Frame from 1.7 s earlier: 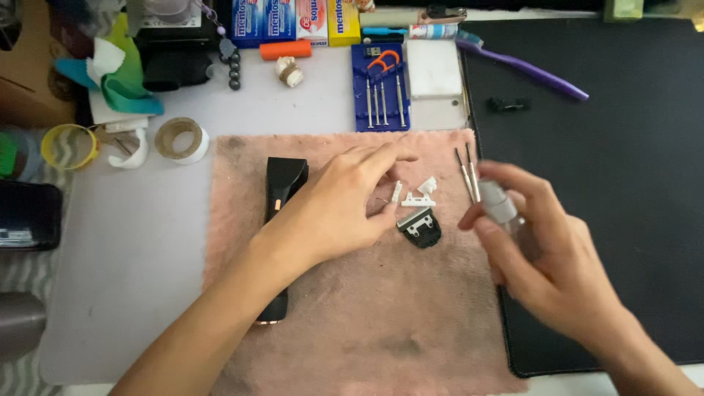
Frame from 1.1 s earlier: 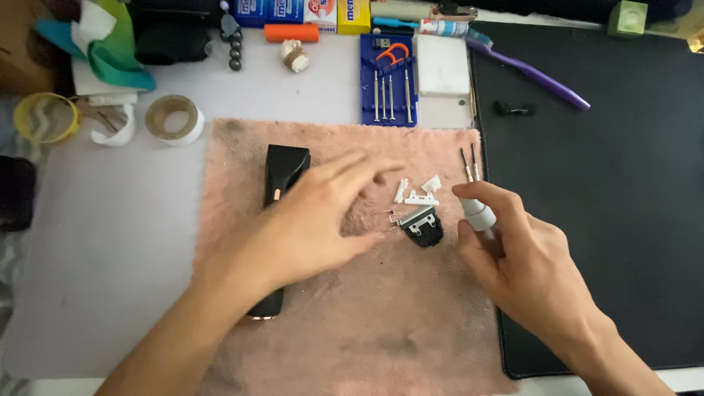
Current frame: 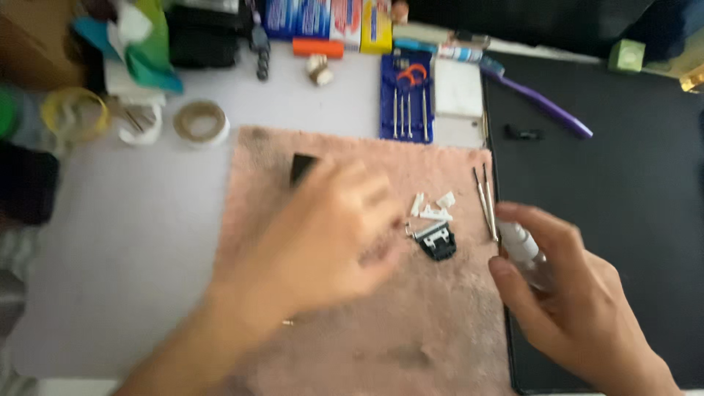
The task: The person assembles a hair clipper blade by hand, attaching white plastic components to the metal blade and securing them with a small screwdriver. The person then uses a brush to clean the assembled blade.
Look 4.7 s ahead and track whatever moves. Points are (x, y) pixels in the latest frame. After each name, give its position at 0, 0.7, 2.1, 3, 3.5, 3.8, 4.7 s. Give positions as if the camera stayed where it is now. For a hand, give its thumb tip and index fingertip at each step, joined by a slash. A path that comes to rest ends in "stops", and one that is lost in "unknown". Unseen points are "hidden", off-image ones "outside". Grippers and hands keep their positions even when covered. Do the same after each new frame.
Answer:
clear spray bottle: (527, 254) (369, 154) stops
small black cleaning brush: (524, 133) (524, 133) (495, 251) hidden hidden hidden hidden
black and metal clipper blade head: (437, 240) hidden (438, 255) (439, 278) (437, 281) (434, 280) (443, 274)
left hand: (398, 243)/(401, 229) (435, 276)/(464, 253) (446, 286)/(449, 217) (425, 295)/(456, 233) (423, 298)/(454, 232) (426, 290)/(457, 222) (411, 272)/(462, 220)
right hand: (498, 267)/(505, 217) (410, 162)/(408, 94) (502, 263)/(491, 240) (473, 306)/(452, 290) (470, 287)/(445, 283) (465, 281)/(444, 277) (479, 285)/(448, 295)

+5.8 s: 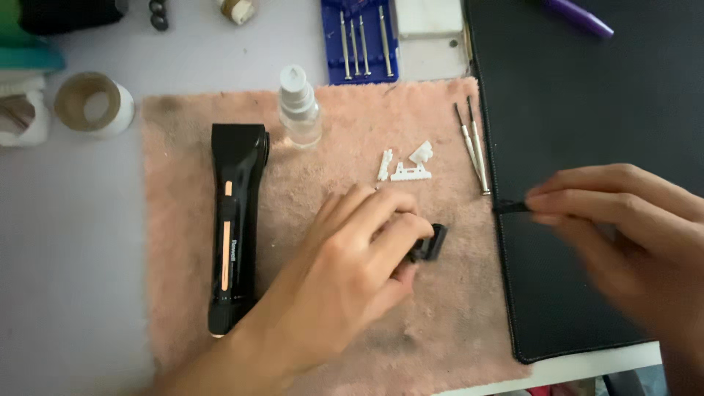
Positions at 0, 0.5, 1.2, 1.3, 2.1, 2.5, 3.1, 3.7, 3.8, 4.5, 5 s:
small black cleaning brush: (513, 206) (458, 274) hidden hidden (410, 169) (402, 173) (411, 166) (504, 109) (513, 105) (479, 146) (492, 133)
black and metal clipper blade head: (428, 242) (418, 262) (411, 264) (419, 263) (401, 251) stops
narrow white plastic bar: (385, 165) (385, 165) (385, 165) (385, 165) (385, 165) (385, 165) (385, 165) (385, 165) (389, 165) (421, 167) (419, 183)
left hand: (414, 271)/(423, 242) (418, 310)/(430, 252) (407, 297)/(429, 224) (413, 297)/(432, 224) (370, 246)/(392, 240) (403, 231)/(389, 210) (409, 233)/(400, 215) (426, 173)/(408, 161) (438, 178)/(429, 145) (453, 159)/(448, 147) (452, 184)/(454, 168)
right hand: (537, 207)/(533, 208) (484, 271)/(477, 272) (427, 259)/(422, 253) (451, 231)/(449, 231) (425, 166)/(418, 157) (417, 170)/(408, 157) (438, 153)/(411, 150) (523, 97)/(517, 97) (535, 90)/(527, 92) (505, 148)/(498, 145) (533, 150)/(483, 159)

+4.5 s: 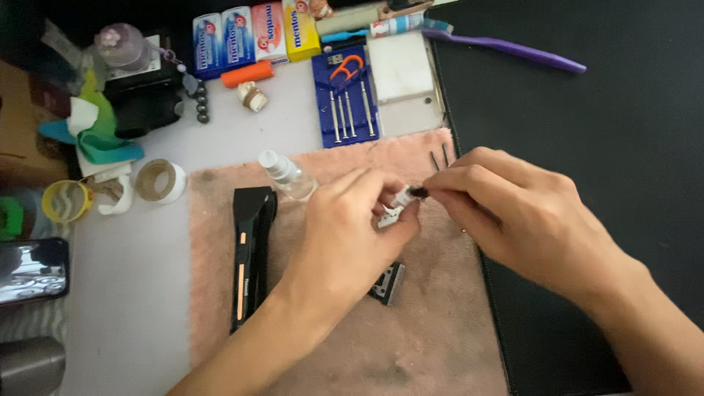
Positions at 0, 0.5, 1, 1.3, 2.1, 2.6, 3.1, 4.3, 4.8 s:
small black cleaning brush: (420, 192) (429, 181) (439, 170) (445, 163) (407, 209) (389, 211) (384, 210) hidden (479, 135)
narrow white plastic bar: (394, 209) (396, 223) (395, 221) hidden hidden hidden hidden (353, 215) (353, 215)
left hand: (408, 203)/(399, 195) (413, 224)/(413, 210) (412, 219)/(397, 216) (410, 200)/(411, 197) (370, 226)/(389, 169) (376, 238)/(377, 181) (366, 226)/(354, 169) (355, 261)/(350, 191) (340, 262)/(367, 230)
right hand: (442, 193)/(437, 191) (473, 192)/(425, 203) (481, 187)/(424, 205) (470, 143)/(458, 155) (434, 197)/(421, 198) (408, 204)/(406, 202) (403, 199)/(397, 195) (359, 251)/(346, 235) (488, 130)/(491, 118)

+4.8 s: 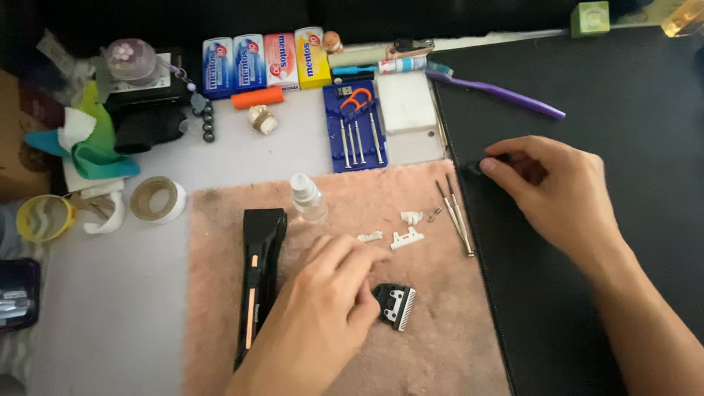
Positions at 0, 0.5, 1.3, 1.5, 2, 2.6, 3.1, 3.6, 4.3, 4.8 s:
narrow white plastic bar: (370, 236) (370, 236) (370, 236) (376, 253) (368, 258) (360, 257) (362, 260) (384, 264) (394, 263) (395, 271)
small metal wire spring: (433, 215) (433, 215) (438, 216) (435, 219) (427, 226) (418, 235) (395, 253) (388, 264) (399, 267) (401, 274)
left hand: (356, 284)/(383, 253) (368, 323)/(385, 293) (335, 275)/(374, 229) (365, 271)/(385, 240) (318, 289)/(380, 244) (356, 275)/(372, 245) (374, 279)/(371, 248) (380, 283)/(392, 227) (390, 281)/(393, 240) (392, 288)/(392, 258)
right hand: (488, 163)/(489, 153) (425, 229)/(422, 190) (430, 216)/(422, 182) (450, 217)/(425, 199) (426, 233)/(421, 236) (426, 253)/(421, 221) (410, 272)/(402, 249) (401, 285)/(401, 256) (409, 288)/(420, 267) (407, 290)/(410, 281)

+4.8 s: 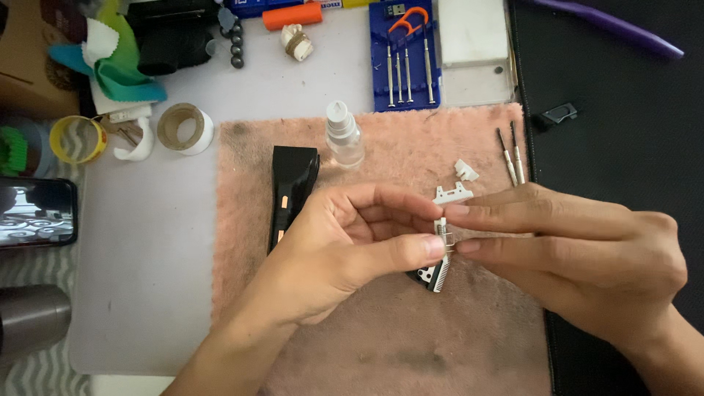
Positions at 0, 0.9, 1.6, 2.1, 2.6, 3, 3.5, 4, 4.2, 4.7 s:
black and metal clipper blade head: (431, 271) (431, 271) (431, 271) (424, 264) (418, 267) (450, 213) (453, 216) (451, 222) stops
narrow white plastic bar: (441, 232) (437, 219) (407, 203) (398, 202) (400, 199) (416, 214) (433, 224) stops
small metal wire spring: (448, 236) hidden (415, 205) (408, 201) (411, 193) (429, 215) (446, 222) stops
left hand: (436, 251)/(438, 217) (436, 235)/(441, 213) (408, 212)/(415, 186) (402, 206)/(411, 176) (397, 200)/(408, 180) (418, 219)/(424, 191) (436, 227)/(449, 205) (434, 233)/(443, 213) (434, 237)/(443, 216) (435, 231)/(443, 208)
right hand: (455, 256)/(461, 246) (440, 251)/(450, 242) (440, 309)/(423, 241) (439, 298)/(436, 265) (435, 280)/(424, 246) (472, 215)/(464, 202) (473, 216)/(464, 197) (470, 226)/(461, 204) stops

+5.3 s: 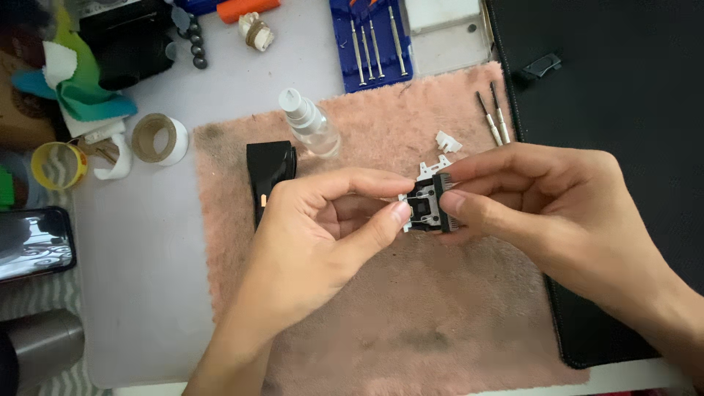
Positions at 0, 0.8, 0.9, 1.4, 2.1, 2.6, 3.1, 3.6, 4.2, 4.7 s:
black and metal clipper blade head: (429, 204) (428, 204) (427, 203) (422, 204) (409, 210) (410, 214) (400, 217) stops
narrow white plastic bar: (404, 212) (405, 210) (404, 210) (400, 210) (393, 211) stops
small metal wire spring: (416, 210) (416, 208) (415, 208) (412, 208) (401, 211) (402, 214) stops
left hand: (408, 215)/(416, 191) (411, 216)/(415, 175) (412, 215)/(416, 177) (408, 211)/(416, 177) (392, 208)/(398, 189) (387, 214)/(401, 200) (390, 232)/(407, 164) (400, 238)/(403, 144) (409, 240)/(404, 151) (405, 238)/(404, 155)
right hand: (451, 205)/(440, 178) (450, 211)/(439, 180) (447, 210)/(441, 180) (442, 217)/(435, 185) (431, 255)/(410, 181) (450, 231)/(434, 181) (456, 177)/(438, 145) (455, 175)/(440, 140) (452, 177)/(438, 146) (436, 209)/(422, 195)

